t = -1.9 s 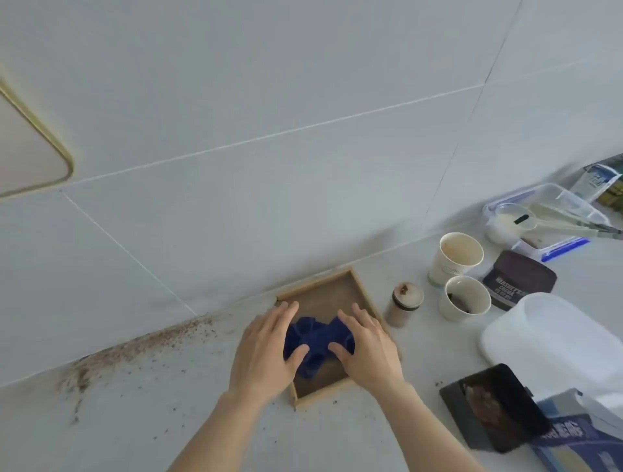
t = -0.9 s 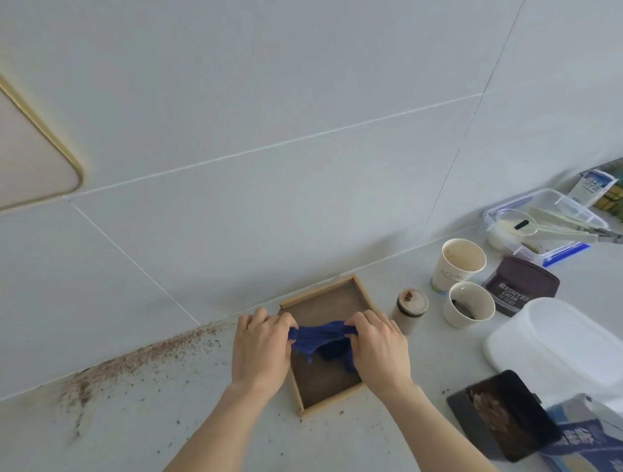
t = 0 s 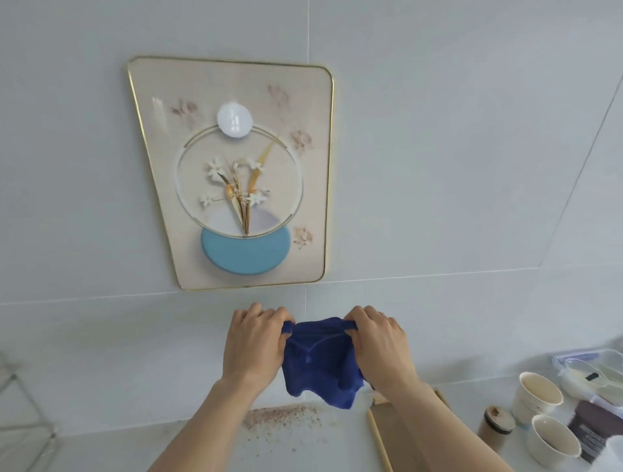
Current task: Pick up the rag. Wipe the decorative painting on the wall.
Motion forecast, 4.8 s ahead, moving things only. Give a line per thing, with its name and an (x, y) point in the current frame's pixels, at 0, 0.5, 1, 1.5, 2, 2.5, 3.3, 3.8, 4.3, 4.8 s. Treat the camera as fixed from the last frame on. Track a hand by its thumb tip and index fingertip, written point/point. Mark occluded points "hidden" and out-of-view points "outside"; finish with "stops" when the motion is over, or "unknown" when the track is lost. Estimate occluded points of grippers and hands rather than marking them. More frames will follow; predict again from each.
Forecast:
dark blue rag: (320, 358) (272, 325) (279, 331) (311, 214) (311, 253) (307, 219) (311, 264) (320, 218) (320, 264) (290, 153)
left hand: (284, 327)/(291, 326) (238, 298)/(245, 290) (280, 292)/(287, 274) (276, 226)/(274, 193) (269, 219)/(270, 186) (269, 220)/(269, 187) (271, 220)/(270, 186) (270, 219)/(270, 186) (274, 221)/(269, 186) (271, 179)/(258, 134)
right hand: (359, 325)/(348, 321) (313, 291)/(299, 286) (290, 279)/(277, 286) (325, 231)/(314, 208) (294, 263)/(291, 257) (320, 225)/(308, 222) (324, 268)/(309, 267) (334, 226)/(321, 219) (328, 267)/(314, 265) (304, 165)/(293, 158)

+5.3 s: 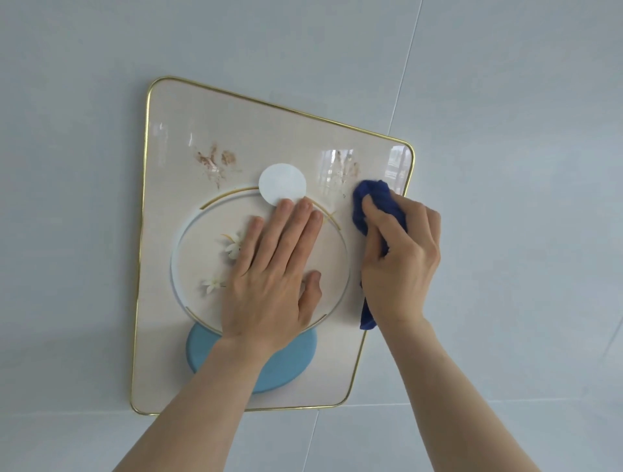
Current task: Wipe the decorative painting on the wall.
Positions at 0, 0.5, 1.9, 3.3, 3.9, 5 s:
dark blue rag: (375, 212) (353, 279) (373, 181) (349, 236) (223, 184) (200, 184)
left hand: (309, 266)/(307, 208) (309, 265)/(307, 208) (310, 266)/(307, 208) (250, 239)/(203, 165) (235, 245)/(155, 169) (233, 248)/(153, 171)
right hand: (386, 224)/(374, 205) (375, 294)/(353, 277) (380, 185)/(368, 170) (348, 223)/(335, 203) (237, 193)/(215, 175) (210, 190)/(193, 178)

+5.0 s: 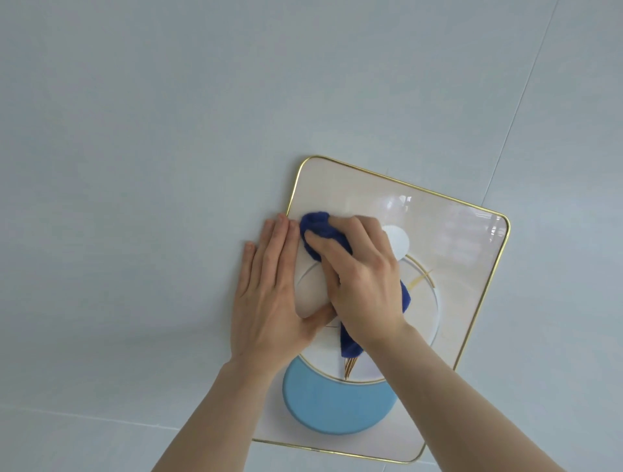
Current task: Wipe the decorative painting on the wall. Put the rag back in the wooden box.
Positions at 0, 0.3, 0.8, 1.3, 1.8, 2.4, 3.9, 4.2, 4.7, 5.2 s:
dark blue rag: (325, 238) (359, 222) (356, 271) (361, 319) outside (463, 356) outside outside outside outside
left hand: (339, 293)/(286, 223) (345, 298)/(284, 221) (343, 298)/(283, 221) (328, 325)/(289, 218) (334, 422)/(323, 343) (405, 370)/(417, 307) (513, 463)/(508, 456) outside outside outside
right hand: (334, 244)/(319, 232) (373, 228)/(360, 214) (375, 282)/(355, 265) (369, 350)/(351, 327) (420, 439)/(421, 434) (468, 346)/(462, 312) outside outside outside outside

